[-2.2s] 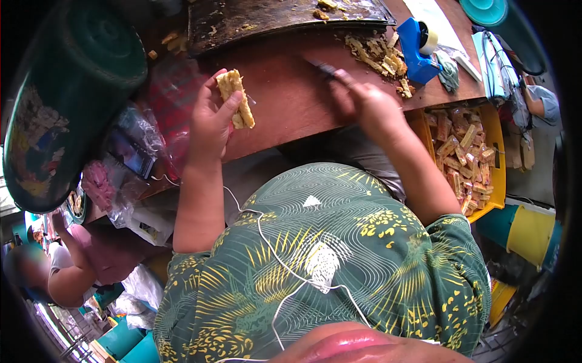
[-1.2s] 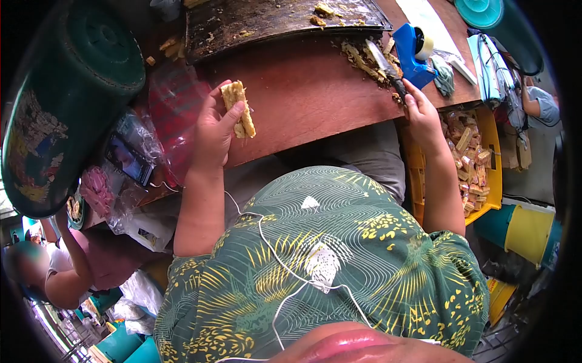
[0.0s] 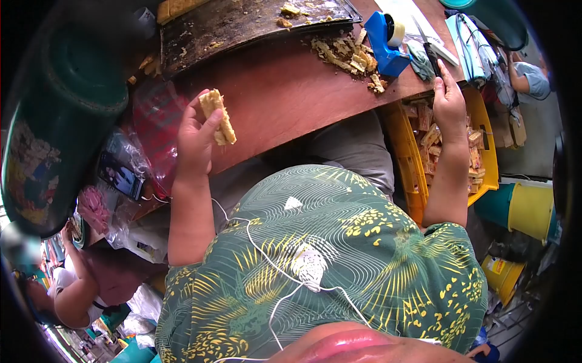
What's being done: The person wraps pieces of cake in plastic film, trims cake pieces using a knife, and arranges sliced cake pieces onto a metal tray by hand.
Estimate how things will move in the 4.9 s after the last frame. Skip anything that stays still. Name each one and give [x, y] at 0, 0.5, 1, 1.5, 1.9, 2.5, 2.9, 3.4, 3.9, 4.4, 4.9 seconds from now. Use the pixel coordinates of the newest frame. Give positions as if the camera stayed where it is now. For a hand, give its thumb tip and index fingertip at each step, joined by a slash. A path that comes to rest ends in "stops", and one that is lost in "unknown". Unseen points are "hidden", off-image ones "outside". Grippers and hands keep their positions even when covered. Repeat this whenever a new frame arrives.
yellow cake piece: [218, 117] [228, 116] [265, 87] [314, 62] [321, 63] [322, 59] [330, 56] [331, 55] [329, 58] [263, 109] [263, 107]
black-handled knife: [427, 48] [413, 60] [406, 80] stops
clear plastic film with red print: hidden hidden hidden hidden hidden hidden hidden [173, 126] [272, 113] [266, 116] [275, 122]
left hand: [218, 110]/[210, 92] [223, 110]/[217, 95] [242, 75]/[257, 72] [265, 90]/[263, 70] [187, 116]/[175, 114] [178, 125]/[174, 124] [176, 129]/[174, 130] [160, 119]/[163, 120] [297, 127]/[290, 101] [257, 141]/[234, 98] [249, 122]/[235, 104]
right hand: [437, 76]/[439, 60] [406, 62]/[413, 48] [277, 112]/[261, 83] [304, 78]/[310, 59] [311, 77]/[318, 58] [318, 74]/[323, 48] [340, 62]/[326, 52] [345, 59]/[328, 50] [337, 65]/[323, 50] [282, 111]/[263, 82] [416, 61]/[424, 67]

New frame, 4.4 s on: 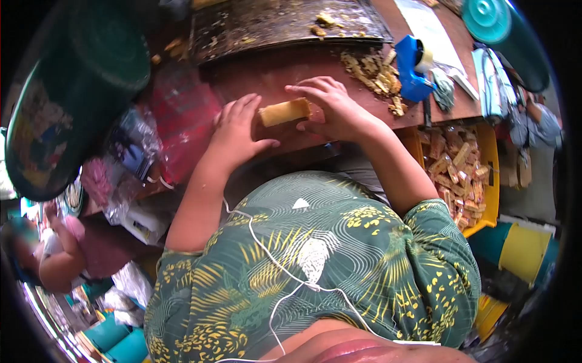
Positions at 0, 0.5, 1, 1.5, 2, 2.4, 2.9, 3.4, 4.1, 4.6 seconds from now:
yellow cake piece: [285, 113] [285, 111] [285, 111] [285, 111] [284, 108] [287, 109] [289, 107] [292, 111] [303, 87] [306, 118]
clear plastic film with red print: [286, 120] [294, 127] [294, 127] [288, 106] [288, 107] [287, 107] [288, 108] [292, 111] [305, 88] [307, 120]
left hand: [274, 143]/[258, 97] [270, 124]/[258, 103] [243, 83]/[240, 73] [282, 87]/[274, 80] [289, 113]/[289, 73] [257, 107]/[254, 91] [255, 112]/[251, 110] [258, 128]/[262, 123] [285, 96]/[287, 84] [314, 140]/[302, 91]
right hand: [304, 119]/[290, 87] [438, 89]/[445, 97] [444, 103]/[452, 92] [308, 130]/[304, 120] [300, 112]/[301, 105] [314, 96]/[314, 87] [313, 106]/[316, 100] [328, 118]/[317, 110] [318, 112]/[334, 73] [324, 126]/[323, 115]

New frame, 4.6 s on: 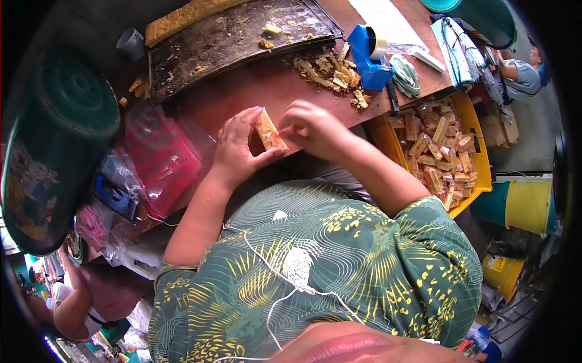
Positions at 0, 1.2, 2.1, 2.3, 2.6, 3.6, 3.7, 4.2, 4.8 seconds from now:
yellow cake piece: [269, 132] [267, 125] [282, 136] [281, 136] [283, 141] hidden hidden hidden hidden
clear plastic film with red print: [271, 134] [267, 127] [285, 136] [284, 135] [286, 139] hidden hidden hidden hidden
pale green cloth: [405, 76] [405, 76] [405, 76] [405, 76] [405, 76] [405, 76] [403, 75] [366, 77] [292, 111]
left hand: [279, 153]/[258, 108] [262, 143]/[258, 111] [266, 145]/[259, 130] [267, 146]/[260, 132] [273, 150]/[264, 138] [256, 138]/[256, 132] [254, 138]/[254, 133] [228, 105]/[261, 91] [245, 106]/[279, 87]
right hand: [285, 138]/[281, 127] [277, 151]/[274, 140] [381, 54]/[385, 63] [386, 78]/[391, 84] [284, 124]/[291, 126] [426, 81]/[430, 75] [404, 71]/[408, 59] [364, 89]/[365, 74] [285, 105]/[284, 87]

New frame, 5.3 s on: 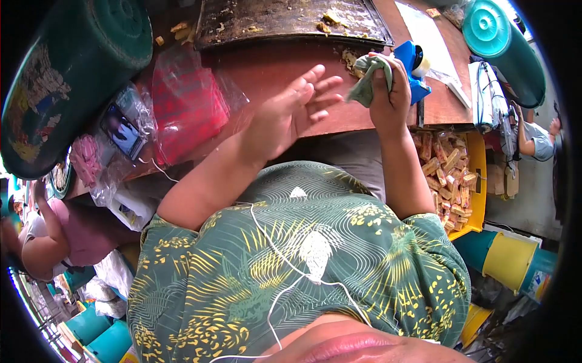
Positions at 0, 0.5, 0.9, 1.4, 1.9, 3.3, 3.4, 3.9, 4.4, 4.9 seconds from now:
pale green cloth: [369, 78] [366, 90] [346, 121] [443, 98] [440, 103] stops
yellow cake piece: hidden hidden hidden hidden outside outside outside [277, 12] [275, 17] [271, 17]
left hand: [301, 72]/[325, 70] [270, 78]/[343, 101] [305, 95]/[363, 122] [275, 104]/[286, 93] outside outside outside [271, 41]/[262, 14] [271, 45]/[267, 20] [270, 44]/[255, 16]
right hand: [365, 71]/[365, 57] [360, 90]/[361, 79] [339, 122]/[340, 102] [450, 86]/[469, 81] [256, 59]/[246, 52] [251, 48]/[246, 39] [257, 34]/[253, 22] [293, 13]/[267, 10] [288, 14]/[260, 17] [268, 24]/[263, 12]

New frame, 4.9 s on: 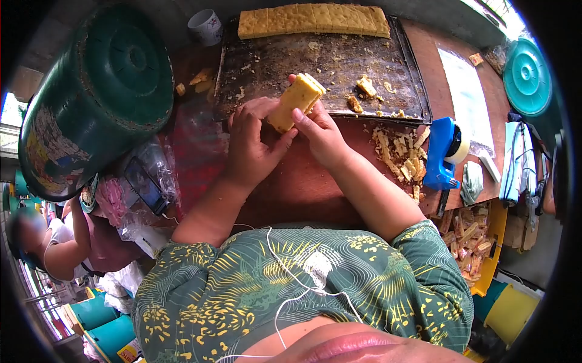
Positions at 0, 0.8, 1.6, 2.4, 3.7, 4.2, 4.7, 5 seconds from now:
black-handled knife: [444, 200] [444, 200] hidden [457, 179] [328, 216] stops
yellow cake piece: [296, 103] [299, 116] [274, 178] [316, 179] [309, 184] [311, 187] stops
left hand: [295, 133]/[276, 102] [264, 117]/[287, 108] [257, 180]/[280, 155] [322, 182]/[310, 164] [316, 187]/[286, 145] [310, 202]/[303, 154] stops
right hand: [293, 110]/[289, 82] [309, 120]/[288, 90] [444, 190]/[449, 171] [445, 182]/[453, 179] [344, 229]/[343, 199] [343, 228]/[342, 197] [349, 236]/[348, 205] unknown

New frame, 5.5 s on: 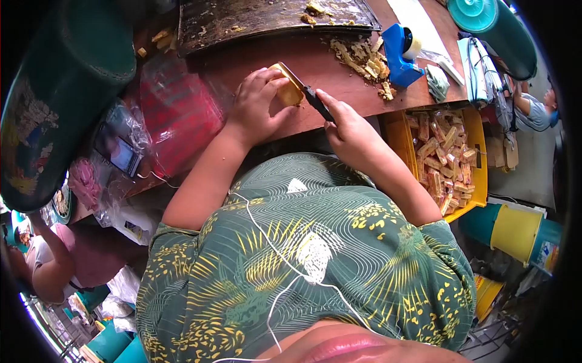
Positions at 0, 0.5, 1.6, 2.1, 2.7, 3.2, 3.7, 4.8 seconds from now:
black-handled knife: [306, 91] [306, 91] [302, 89] [325, 98] [309, 97] [306, 96] [314, 92] [306, 94]
right hand: [332, 127]/[321, 92] [333, 126]/[321, 91] [325, 119]/[313, 88] [347, 136]/[339, 100] [334, 137]/[324, 98] [327, 130]/[316, 97] [335, 127]/[327, 95] [329, 123]/[317, 93]

